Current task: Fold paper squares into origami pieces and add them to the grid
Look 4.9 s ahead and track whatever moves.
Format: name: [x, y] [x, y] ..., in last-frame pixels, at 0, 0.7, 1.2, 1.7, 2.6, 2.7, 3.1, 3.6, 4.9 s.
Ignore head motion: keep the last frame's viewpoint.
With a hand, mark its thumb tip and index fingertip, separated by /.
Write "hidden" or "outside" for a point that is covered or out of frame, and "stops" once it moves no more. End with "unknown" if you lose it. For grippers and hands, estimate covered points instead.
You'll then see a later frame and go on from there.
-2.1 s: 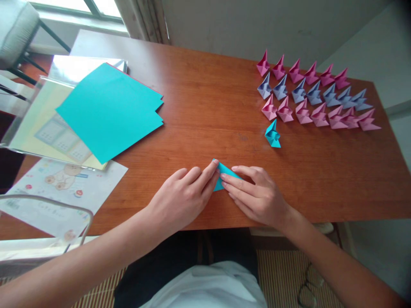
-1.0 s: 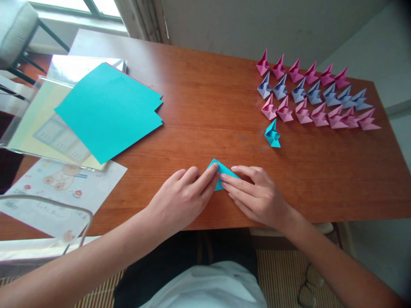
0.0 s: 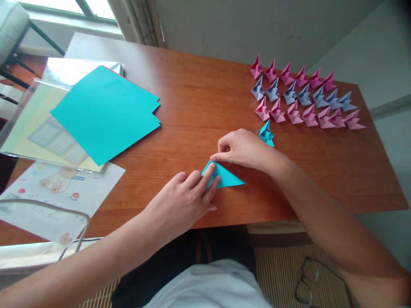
folded turquoise paper: [223, 176] [223, 176] [223, 176] [221, 176] [219, 175] [220, 175] [217, 173] [214, 175] [214, 181]
left hand: [214, 203]/[218, 179] [212, 200]/[219, 179] [212, 199]/[218, 180] [211, 194]/[217, 178] [215, 184]/[220, 158] [215, 185]/[219, 158] [221, 186]/[219, 156] [226, 183]/[218, 157] [203, 175]/[210, 156]
right hand: [213, 156]/[224, 159] [232, 168]/[243, 169] [252, 182]/[263, 187] [239, 179]/[246, 184] [238, 170]/[235, 167] [240, 169]/[236, 165] [244, 165]/[242, 150] [218, 191]/[224, 161] [231, 182]/[221, 163]

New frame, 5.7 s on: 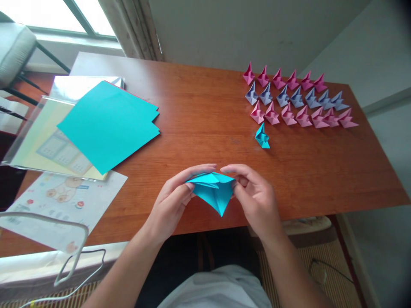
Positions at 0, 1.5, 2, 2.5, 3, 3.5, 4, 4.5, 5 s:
folded turquoise paper: [214, 190] [210, 186] [209, 186] [214, 192] [220, 193] [220, 197] [221, 198] [218, 194] [218, 193]
left hand: [198, 181]/[214, 169] [219, 188]/[214, 182] [220, 189]/[215, 184] [222, 197]/[224, 195] [216, 187]/[226, 184] [214, 186]/[227, 188] [220, 190]/[227, 191] [226, 199]/[222, 199] [225, 198]/[217, 208]
right hand: [231, 182]/[223, 172] [232, 182]/[227, 170] [225, 187]/[220, 182] [220, 181]/[217, 180] [227, 177]/[223, 177] [226, 177]/[223, 176] [226, 176]/[223, 181] [225, 178]/[223, 183] [221, 181]/[220, 185]

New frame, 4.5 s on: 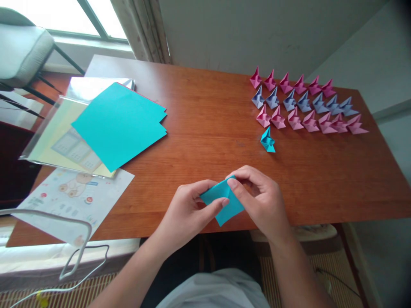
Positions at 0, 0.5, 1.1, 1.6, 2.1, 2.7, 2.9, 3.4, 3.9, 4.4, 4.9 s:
left hand: [231, 201]/[226, 201] [229, 201]/[221, 210] [230, 201]/[222, 211] [226, 197]/[219, 207] [224, 194]/[221, 200] [224, 195]/[221, 205] [225, 195]/[221, 205] [225, 194]/[221, 205] [221, 190]/[220, 198] [221, 189]/[220, 198] [227, 194]/[222, 205]
right hand: [229, 181]/[228, 186] [226, 183]/[225, 187] [229, 181]/[227, 191] [228, 180]/[228, 190] [238, 175]/[228, 189] [229, 180]/[230, 192] [230, 180]/[230, 192] [230, 181]/[233, 193] [231, 184]/[235, 196] [231, 186]/[234, 196] [226, 176]/[225, 184]

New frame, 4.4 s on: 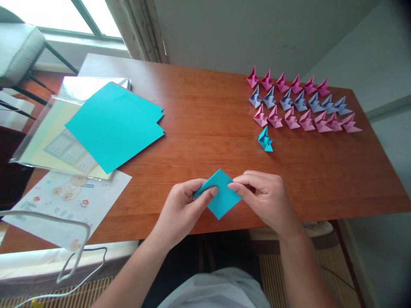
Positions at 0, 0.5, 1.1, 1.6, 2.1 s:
folded turquoise paper: [220, 194] [224, 200] [229, 196] [230, 189] [230, 190]
left hand: [220, 189]/[219, 198] [225, 194]/[221, 205] [219, 185]/[218, 186] [237, 200]/[235, 195] [237, 204]/[233, 202]
right hand: [229, 185]/[233, 195] [224, 175]/[224, 184] [231, 174]/[229, 181] [237, 169]/[235, 176] [238, 169]/[236, 176]

